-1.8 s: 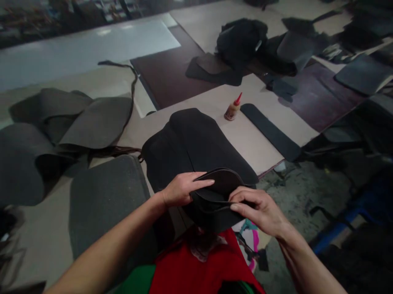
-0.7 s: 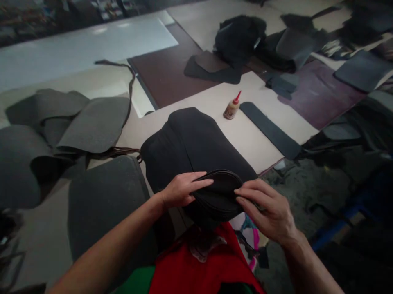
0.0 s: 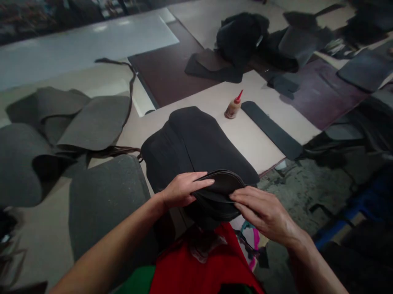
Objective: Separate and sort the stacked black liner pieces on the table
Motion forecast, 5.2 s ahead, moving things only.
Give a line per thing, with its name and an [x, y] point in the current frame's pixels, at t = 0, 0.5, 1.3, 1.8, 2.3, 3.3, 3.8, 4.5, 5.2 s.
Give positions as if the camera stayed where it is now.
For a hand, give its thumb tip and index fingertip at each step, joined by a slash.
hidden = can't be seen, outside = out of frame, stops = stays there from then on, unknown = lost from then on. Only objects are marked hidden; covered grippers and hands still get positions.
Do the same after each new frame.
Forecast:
right hand: [238, 206]/[230, 203] [234, 190]/[236, 193] [241, 209]/[232, 206] [235, 191]/[239, 197] [242, 197]/[239, 193] [236, 206]/[236, 215] [237, 213]/[237, 224] [239, 190]/[238, 194] [240, 209]/[234, 203]

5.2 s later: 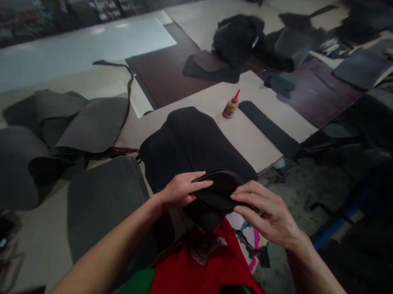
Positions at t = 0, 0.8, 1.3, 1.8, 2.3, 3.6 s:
left hand: [194, 191]/[210, 183] [196, 191]/[211, 184] [203, 196]/[208, 176] [204, 196]/[206, 171] [203, 198]/[207, 176] [202, 197]/[206, 181]
right hand: [238, 206]/[232, 201] [239, 185]/[237, 181] [236, 187]/[236, 193] [228, 195]/[236, 167] [229, 201]/[225, 183] [233, 210]/[230, 178]

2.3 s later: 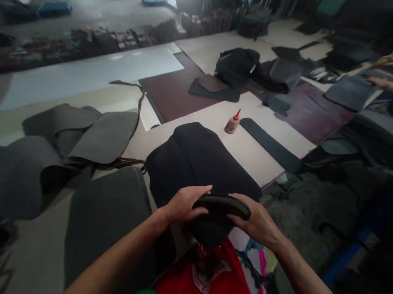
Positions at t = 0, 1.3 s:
right hand: [233, 215]/[228, 197] [237, 226]/[233, 192]

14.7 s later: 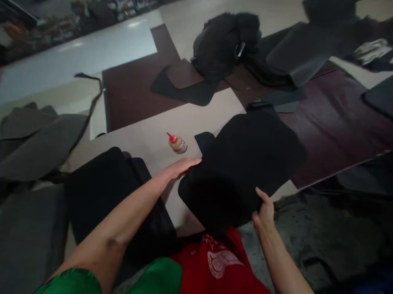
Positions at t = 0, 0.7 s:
bunch of black liner pieces: [241, 169] [248, 165]
left hand: [202, 162]/[202, 168] [196, 199]/[195, 195]

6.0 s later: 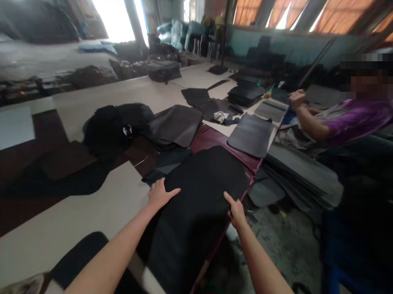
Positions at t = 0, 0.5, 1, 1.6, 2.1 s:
bunch of black liner pieces: [193, 208] [188, 218] [184, 221] [187, 217] [194, 212]
left hand: [177, 188]/[164, 179] [173, 202]/[160, 191] [162, 211]/[155, 198] [141, 221]/[138, 210] outside

